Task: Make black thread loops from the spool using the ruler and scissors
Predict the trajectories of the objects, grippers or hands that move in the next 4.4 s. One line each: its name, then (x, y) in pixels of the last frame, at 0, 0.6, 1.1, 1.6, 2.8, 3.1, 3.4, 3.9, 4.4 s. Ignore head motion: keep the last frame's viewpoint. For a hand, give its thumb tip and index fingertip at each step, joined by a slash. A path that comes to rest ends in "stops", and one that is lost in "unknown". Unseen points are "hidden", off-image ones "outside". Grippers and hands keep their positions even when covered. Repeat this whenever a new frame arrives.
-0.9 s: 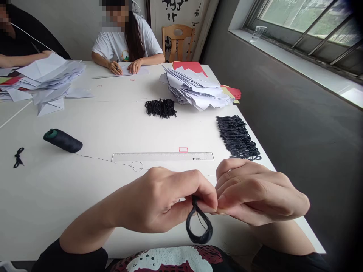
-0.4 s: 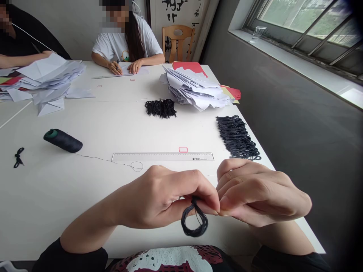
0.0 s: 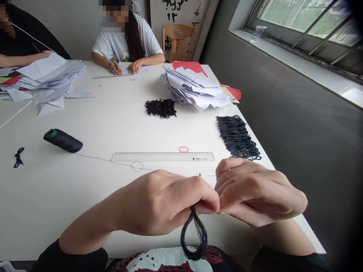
black thread loop bundle: (194, 229) (189, 218) (168, 224) (177, 230) (174, 217) (180, 221) (179, 221) (179, 233) (182, 227)
left hand: (196, 201)/(213, 219) (197, 197)/(209, 206) (218, 200)/(227, 198) (204, 197)/(222, 197) (209, 197)/(214, 200) (218, 217)/(222, 217) (215, 222)/(222, 225) (208, 224)/(222, 231) (204, 217)/(217, 221)
right hand: (220, 207)/(222, 206) (226, 205)/(224, 209) (216, 190)/(223, 199) (212, 185)/(219, 191) (217, 194)/(220, 196) (232, 224)/(230, 223) (233, 226)/(233, 225) (232, 222)/(229, 222) (230, 221)/(227, 220)

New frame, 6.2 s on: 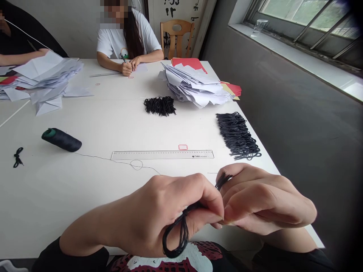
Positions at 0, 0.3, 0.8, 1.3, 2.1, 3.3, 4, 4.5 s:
black thread loop bundle: (180, 225) (179, 220) (179, 225) (178, 222) (190, 174) (237, 113) hidden hidden
left hand: (206, 213)/(217, 219) (210, 216)/(219, 219) (206, 217)/(218, 222) (207, 214)/(218, 219) (194, 175)/(194, 186) (179, 147)/(180, 140) (179, 145)/(180, 139) (177, 144)/(181, 140)
right hand: (229, 220)/(225, 218) (231, 225)/(226, 219) (229, 223)/(229, 218) (229, 221)/(226, 219) (199, 174)/(198, 175) (247, 111)/(247, 114) unknown

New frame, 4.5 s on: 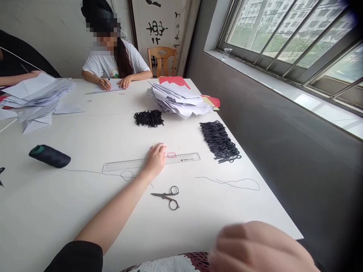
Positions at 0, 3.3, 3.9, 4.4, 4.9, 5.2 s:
black thread strand from the spool: (121, 175) (176, 227) (198, 226) (153, 203) (137, 195) (138, 195)
short piece of black thread: (234, 182) (234, 182) (234, 182) (234, 182) (217, 180) (211, 167)
left hand: (165, 152)/(169, 148) (72, 152)/(48, 153) (185, 182)/(183, 174) unknown
right hand: (201, 259)/(187, 262) (231, 164)/(235, 168) (177, 172)/(180, 175) unknown

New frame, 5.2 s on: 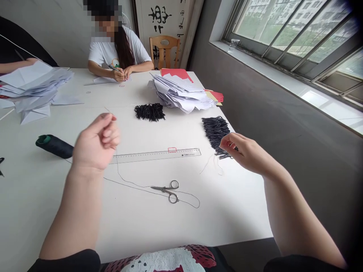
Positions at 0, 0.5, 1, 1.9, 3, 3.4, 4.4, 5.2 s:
short piece of black thread: (214, 162) (167, 167) (167, 159) (155, 162) (157, 161) (158, 162) (169, 117) (189, 125)
left hand: (114, 119)/(114, 122) (157, 133)/(158, 139) (163, 138)/(164, 146) (156, 136)/(159, 142) (160, 138)/(161, 146) (158, 137)/(160, 146) (161, 138)/(157, 146) (167, 173)/(165, 174)
right hand: (220, 150)/(219, 153) (174, 148)/(173, 149) (166, 135)/(169, 141) (158, 135)/(154, 133) (162, 131)/(156, 137) (160, 134)/(154, 135) (217, 103)/(218, 111) (288, 105)/(287, 102)

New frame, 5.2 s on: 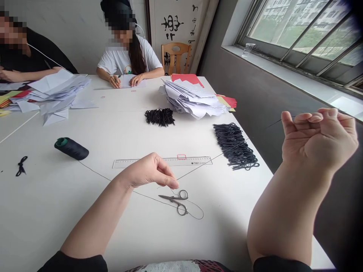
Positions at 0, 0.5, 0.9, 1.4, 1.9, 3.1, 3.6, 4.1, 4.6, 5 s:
small metal scissors: (176, 200) (176, 200) (176, 200) (176, 200) (176, 200) (187, 199) (189, 191) (183, 186) (183, 189) (194, 196)
short piece of black thread: (227, 153) (241, 153) (243, 152) (211, 150) (205, 157) (185, 159) (188, 158) stops
left hand: (178, 185)/(177, 186) (180, 186)/(177, 189) (181, 178)/(176, 183) (179, 168)/(177, 173) (176, 163)/(173, 168) (159, 144)/(157, 147) (171, 154)/(168, 160) (179, 163)/(177, 168) (180, 165)/(177, 171) (180, 166)/(178, 172)

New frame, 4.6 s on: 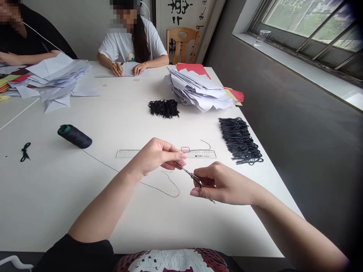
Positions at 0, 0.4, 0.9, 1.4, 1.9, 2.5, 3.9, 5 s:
small metal scissors: (195, 178) (207, 185) (206, 186) (206, 187) (206, 187) (196, 187) (192, 177) (192, 177)
short piece of black thread: (200, 149) (200, 149) (201, 149) (201, 149) (201, 150) (201, 149) (210, 143) hidden
left hand: (190, 155)/(185, 162) (191, 156)/(186, 162) (195, 164)/(190, 168) (193, 165)/(189, 169) (192, 165)/(188, 169) (192, 157)/(190, 162) (183, 134)/(185, 137) (185, 135)/(188, 138)
right hand: (191, 195)/(211, 191) (206, 204)/(222, 201) (202, 205)/(220, 200) (203, 209)/(222, 201) (203, 208)/(222, 202) (202, 193)/(196, 188) (181, 147)/(180, 146) (184, 143)/(183, 145)

